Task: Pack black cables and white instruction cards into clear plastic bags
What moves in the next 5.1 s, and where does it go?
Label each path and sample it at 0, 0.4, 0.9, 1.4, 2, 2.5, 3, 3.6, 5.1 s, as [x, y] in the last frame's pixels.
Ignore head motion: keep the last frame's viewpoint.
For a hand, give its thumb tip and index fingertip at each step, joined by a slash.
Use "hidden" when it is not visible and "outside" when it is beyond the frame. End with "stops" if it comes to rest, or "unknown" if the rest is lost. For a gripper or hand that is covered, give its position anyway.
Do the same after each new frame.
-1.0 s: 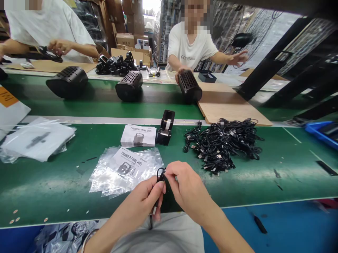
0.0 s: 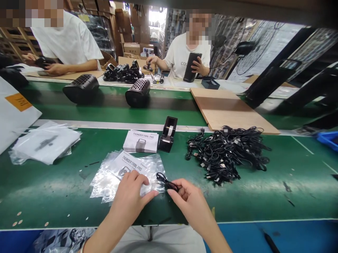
coiled black cable: [168, 183] [165, 188] [158, 185] [125, 183] [130, 246] [144, 201] [147, 187] [149, 183] [145, 184]
clear plastic bag: [135, 172] [135, 174] [133, 175] [126, 180] [108, 231] [146, 192] [146, 177] [147, 177] [143, 170]
white instruction card: [130, 167] [130, 167] [128, 172] [126, 183] [118, 229] [146, 194] [146, 178] [148, 176] [144, 171]
left hand: [154, 190]/[148, 186] [149, 191]/[147, 195] [143, 182]/[143, 186] [136, 173]/[137, 180] [114, 212]/[142, 179] [136, 175]/[141, 182] [126, 158]/[131, 163] [131, 158]/[139, 149] [139, 165]/[141, 167]
right hand: [170, 189]/[169, 189] [171, 194]/[169, 192] [166, 191]/[160, 186] [140, 183]/[132, 187] [126, 239]/[140, 235] [171, 216]/[183, 199] [164, 157]/[156, 160] [171, 164]/[158, 166] [149, 168]/[157, 158]

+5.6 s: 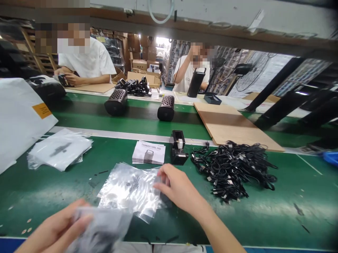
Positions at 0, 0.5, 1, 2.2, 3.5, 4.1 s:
white instruction card: [149, 152] [147, 153] [172, 187] [175, 221] [142, 186] [140, 188]
clear plastic bag: [135, 187] [135, 187] [135, 187] [144, 189] [149, 186] [147, 187]
coiled black cable: hidden hidden hidden hidden [201, 157] [170, 191]
right hand: [155, 186]/[157, 177] [162, 157]/[156, 161] [184, 190]/[186, 196] [187, 219]/[192, 231] [206, 159]/[203, 159] [172, 187]/[175, 187]

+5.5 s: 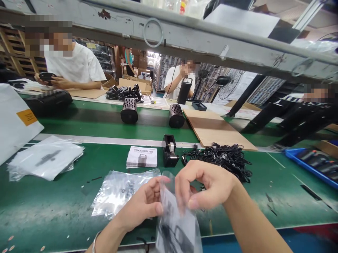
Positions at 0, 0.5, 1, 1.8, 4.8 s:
white instruction card: [177, 221] [163, 196] [162, 199] [157, 191] hidden
clear plastic bag: [177, 218] [162, 194] [160, 196] [156, 190] hidden
coiled black cable: [177, 239] [154, 203] [158, 202] [156, 196] hidden
pile of black cables: [219, 162] [219, 162] [219, 162] [219, 162] [212, 188]
left hand: [162, 206]/[169, 185] [152, 177]/[157, 181] [147, 173]/[150, 168] [152, 177]/[152, 176] [139, 217]/[142, 208]
right hand: [189, 207]/[190, 207] [178, 191]/[177, 161] [179, 180]/[171, 182] [172, 154]/[171, 160] [200, 156]/[200, 152]

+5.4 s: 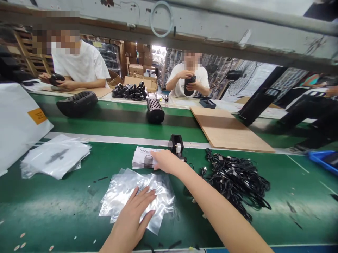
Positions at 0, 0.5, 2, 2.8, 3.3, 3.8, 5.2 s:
white instruction card: [146, 157] [147, 157] [183, 202] [190, 198] [191, 204] [189, 215] [169, 204]
clear plastic bag: [142, 197] [145, 200] [144, 193] [145, 194] [145, 196] [144, 195] [166, 197]
left hand: [152, 212]/[159, 199] [139, 194]/[141, 187] [154, 199]/[153, 199] [161, 203]/[159, 209] [160, 205]/[160, 210] [158, 206]/[160, 202] unknown
right hand: [156, 168]/[153, 156] [154, 166]/[153, 159] [192, 208]/[186, 201] [202, 206]/[196, 203] [201, 214]/[194, 213] [198, 224]/[192, 223] [174, 223]/[169, 220]

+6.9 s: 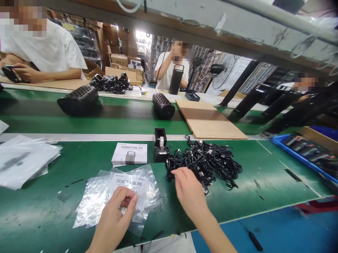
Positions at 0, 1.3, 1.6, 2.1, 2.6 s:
white instruction card: [128, 189] [118, 201] [123, 208] [136, 226] [133, 201]
clear plastic bag: [132, 191] [126, 195] [128, 201] [136, 221] [138, 196]
coiled black cable: [173, 169] [145, 195] [130, 195] [134, 233] [132, 205]
left hand: [137, 196]/[135, 202] [145, 201]/[145, 208] [124, 183]/[125, 191] [131, 211]/[135, 203] [119, 179]/[129, 182]
right hand: [179, 177]/[172, 175] [149, 199]/[139, 198] [133, 201]/[133, 203] [144, 224]/[152, 214] [152, 202]/[152, 165]

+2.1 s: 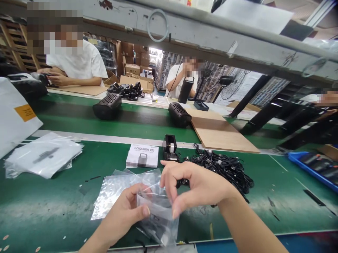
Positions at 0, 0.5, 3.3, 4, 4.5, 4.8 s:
white instruction card: [157, 218] [150, 199] hidden hidden hidden hidden
clear plastic bag: [157, 214] [154, 195] hidden hidden hidden hidden
coiled black cable: [156, 223] [149, 203] hidden hidden hidden hidden
white instruction card: [143, 155] [143, 155] [137, 167] [179, 199] [176, 196] [169, 190]
clear plastic bag: hidden hidden [133, 197] [133, 190] [132, 192] [131, 193]
left hand: [151, 206]/[151, 201] [139, 177]/[146, 181] [75, 203]/[98, 197] [145, 185]/[143, 182] [147, 188]/[147, 196] [148, 192]/[147, 201]
right hand: [168, 214]/[173, 208] [168, 201]/[168, 168] [149, 170]/[144, 168] [188, 196]/[186, 194] [186, 191]/[182, 188] [179, 188]/[176, 184]

